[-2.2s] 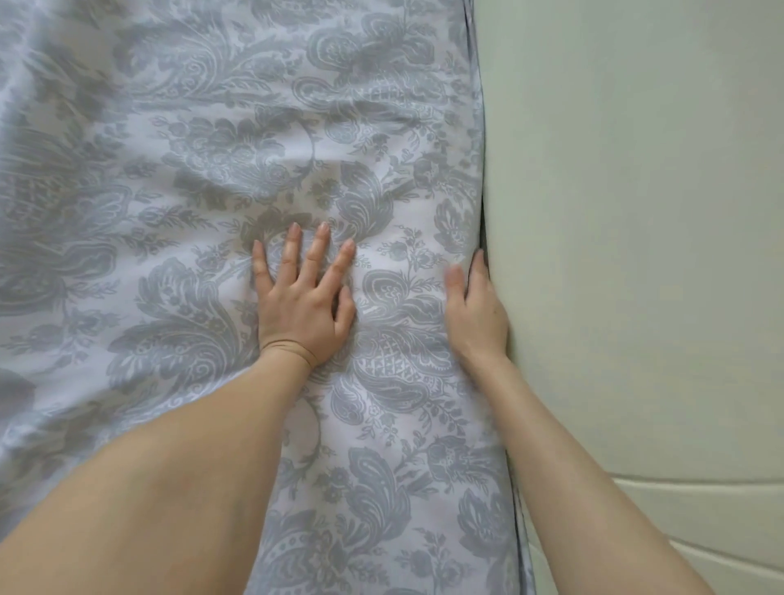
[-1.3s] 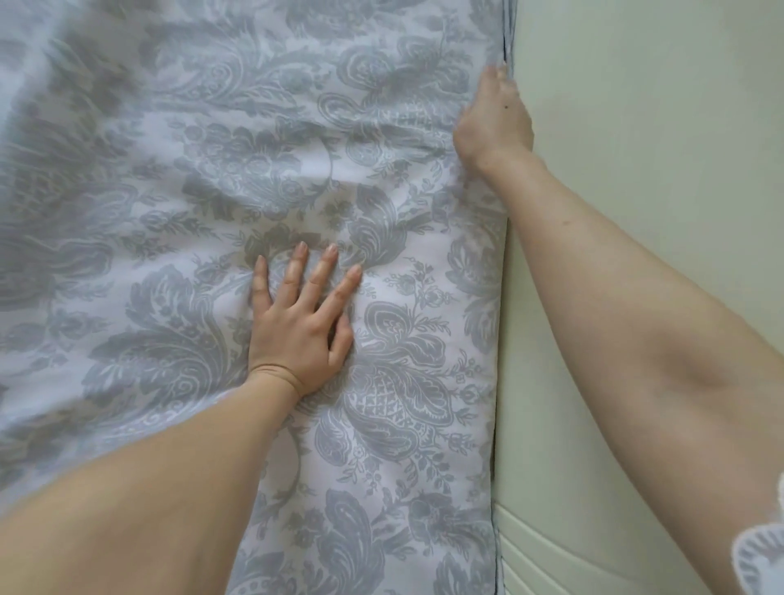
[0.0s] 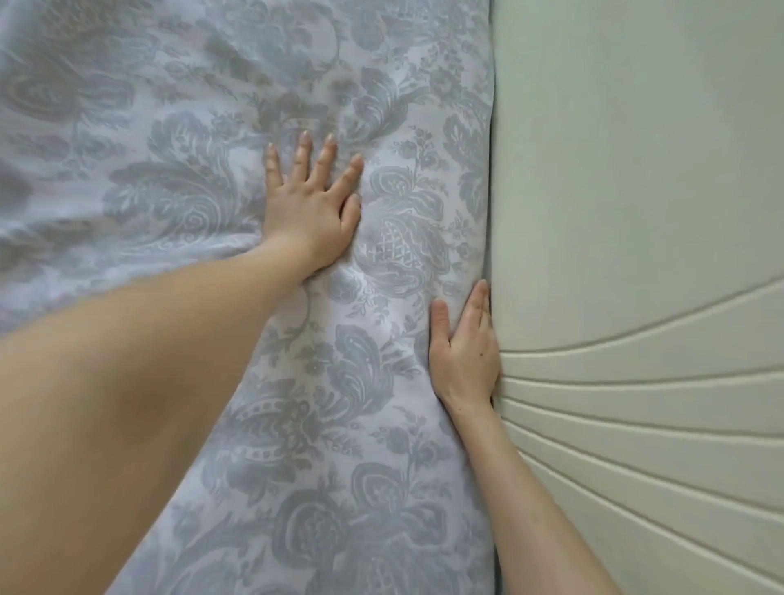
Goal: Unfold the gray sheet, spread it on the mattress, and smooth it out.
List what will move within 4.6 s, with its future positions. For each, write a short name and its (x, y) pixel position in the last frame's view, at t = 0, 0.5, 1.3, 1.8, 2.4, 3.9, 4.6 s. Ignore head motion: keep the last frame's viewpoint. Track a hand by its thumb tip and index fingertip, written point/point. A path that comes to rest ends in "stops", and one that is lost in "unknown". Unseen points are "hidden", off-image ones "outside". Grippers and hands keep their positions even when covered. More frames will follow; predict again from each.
gray floral bed sheet: (233, 184) (107, 421) outside outside outside hidden hidden
left hand: (357, 193)/(356, 152) outside/(314, 495) outside outside outside unknown
right hand: (435, 301)/(482, 280) outside outside outside outside unknown

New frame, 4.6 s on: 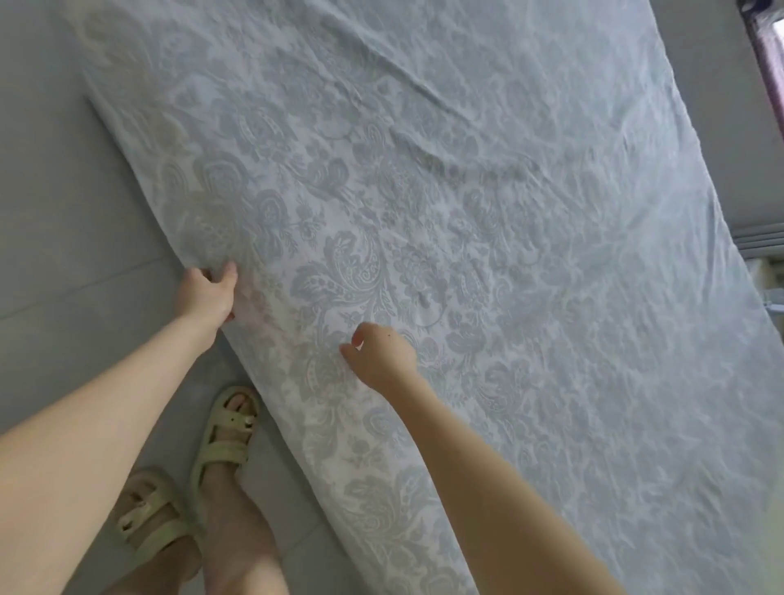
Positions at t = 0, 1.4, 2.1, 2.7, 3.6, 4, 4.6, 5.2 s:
gray floral bed sheet: (490, 258) (334, 17) outside (304, 66) (241, 37) (264, 83) (279, 132) (284, 161)
left hand: (233, 256)/(218, 272) (74, 81)/(58, 87) (83, 93)/(116, 103) (110, 162)/(156, 162) (141, 204)/(172, 192) (169, 206)/(215, 206) (185, 308)/(224, 297) (188, 332)/(239, 315)
right hand: (346, 338)/(357, 342) (187, 76)/(209, 101) (61, 33)/(83, 36) (66, 75)/(90, 60) (76, 144)/(118, 130) (137, 206)/(180, 193) (138, 265)/(201, 237) (189, 323)/(224, 281)

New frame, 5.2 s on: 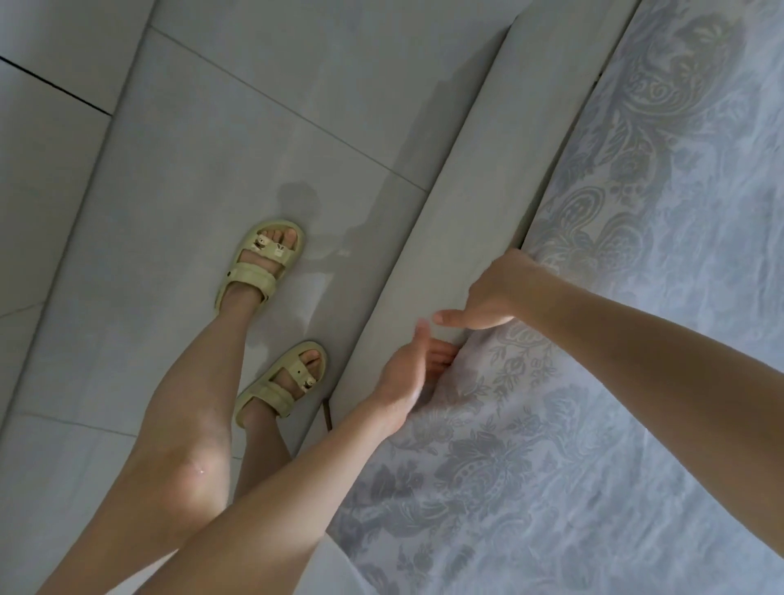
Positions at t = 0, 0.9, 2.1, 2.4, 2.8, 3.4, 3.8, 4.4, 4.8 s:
gray floral bed sheet: (625, 270) (563, 425) (570, 430) (553, 469) (524, 486) (503, 518) (486, 579) outside outside
left hand: (416, 318)/(460, 350) (438, 377)/(475, 389) (329, 429)/(372, 429) (337, 482)/(370, 503) (369, 515)/(404, 520) (296, 538)/(338, 555) (280, 577)/(321, 588) outside outside
right hand: (431, 321)/(472, 302) (406, 317)/(469, 354) (335, 449)/(384, 476) (323, 471)/(384, 496) (321, 482)/(384, 512) (298, 535)/(357, 494) (275, 587)/(337, 590) outside outside

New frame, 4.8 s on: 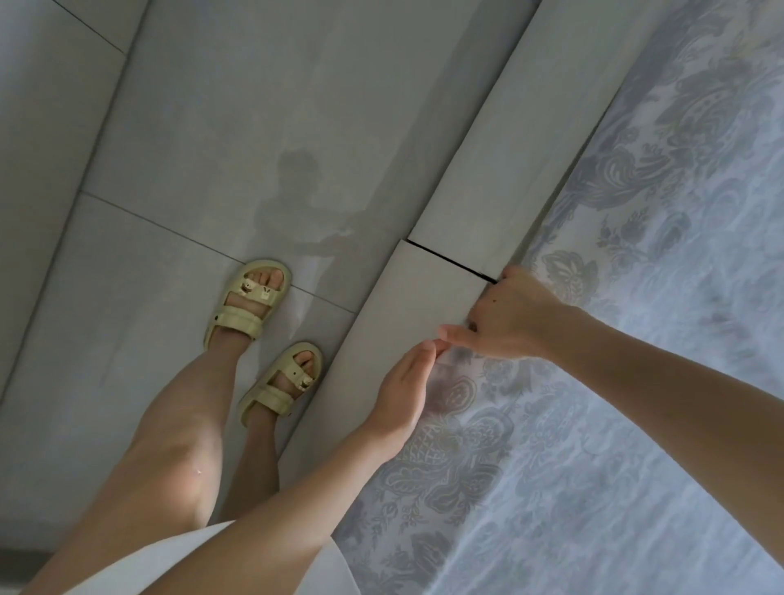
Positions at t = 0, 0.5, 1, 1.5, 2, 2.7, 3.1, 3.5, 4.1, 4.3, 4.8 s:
gray floral bed sheet: (637, 307) (647, 318) (666, 345) (632, 378) (596, 386) (564, 470) (521, 505) (504, 524) (492, 531) (496, 524) (483, 538)
left hand: (428, 341)/(454, 340) (454, 356)/(482, 377) (375, 398)/(399, 427) (367, 448)/(392, 453) (403, 441)/(431, 452) (348, 470)/(385, 485) (296, 556)/(321, 578) (296, 582)/outside outside/(321, 591) (312, 588)/(348, 591) (257, 576)/(307, 594)
right hand: (430, 325)/(481, 339) (412, 328)/(478, 344) (410, 363)/(427, 350) (386, 401)/(429, 385) (361, 416)/(414, 415) (311, 473)/(349, 479) (301, 518)/(346, 546) (307, 535)/(357, 513) (291, 540)/(339, 511) (292, 547)/(345, 532) (282, 569)/(330, 528)

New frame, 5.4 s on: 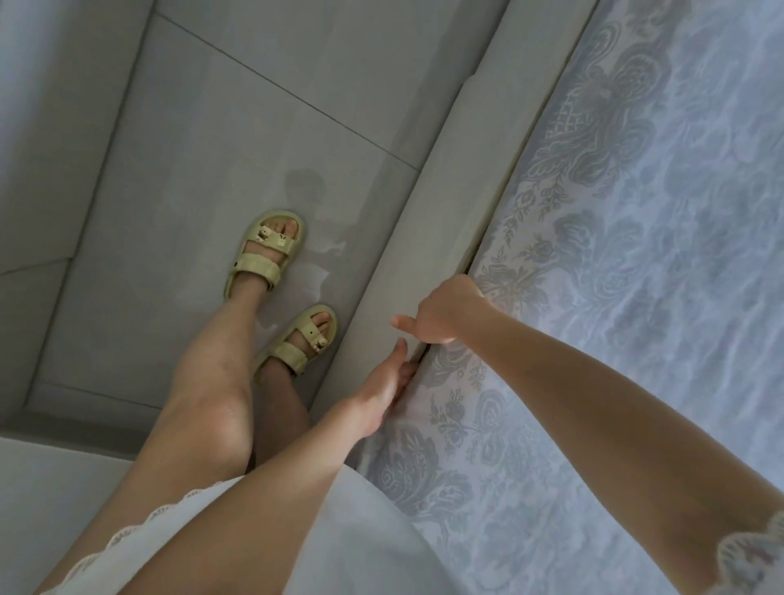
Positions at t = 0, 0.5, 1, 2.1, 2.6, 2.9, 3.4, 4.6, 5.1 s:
gray floral bed sheet: (625, 282) (650, 397) (650, 397) outside (510, 520) (506, 498) (492, 508) (487, 485) (502, 465)
left hand: (404, 337)/(438, 366) (394, 347)/(412, 363) (450, 347)/(431, 360) outside (296, 561)/(340, 543) (300, 513)/(351, 504) (304, 501)/(328, 489) (330, 477)/(352, 469) (341, 466)/(375, 463)
right hand: (391, 320)/(438, 320) (460, 310)/(426, 331) (472, 457)/(450, 434) (300, 564)/(315, 536) (358, 469)/(373, 501) (356, 475)/(372, 489) (351, 477)/(360, 480) (349, 478)/(385, 485) (352, 444)/(408, 439)

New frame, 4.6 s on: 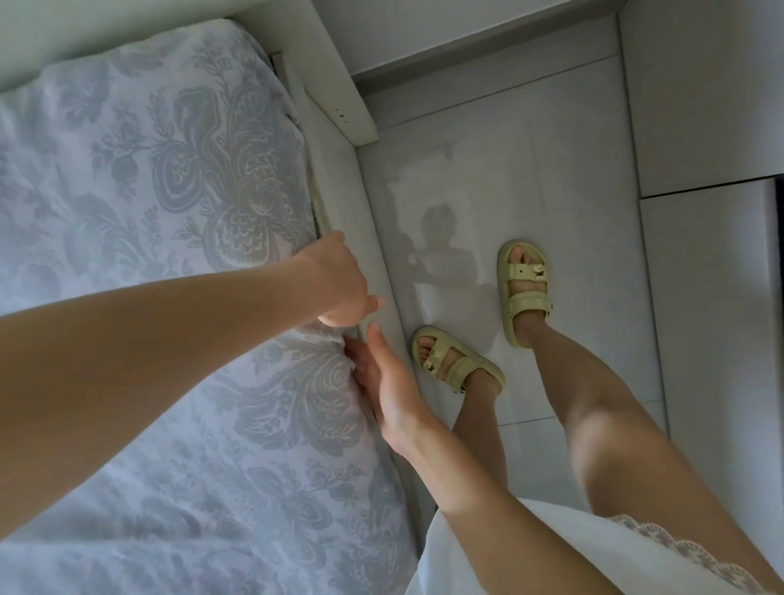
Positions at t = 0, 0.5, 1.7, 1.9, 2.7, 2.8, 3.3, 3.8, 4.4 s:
gray floral bed sheet: (220, 393) (220, 410) (153, 345) (146, 504) stops
left hand: (384, 299)/(351, 290) (387, 325)/(339, 317) (313, 264)/(312, 276) (244, 316)/(258, 326) outside unknown
right hand: (369, 319)/(325, 329) (376, 319)/(323, 352) (399, 390)/(364, 422) (420, 431)/(392, 467) outside outside outside outside outside

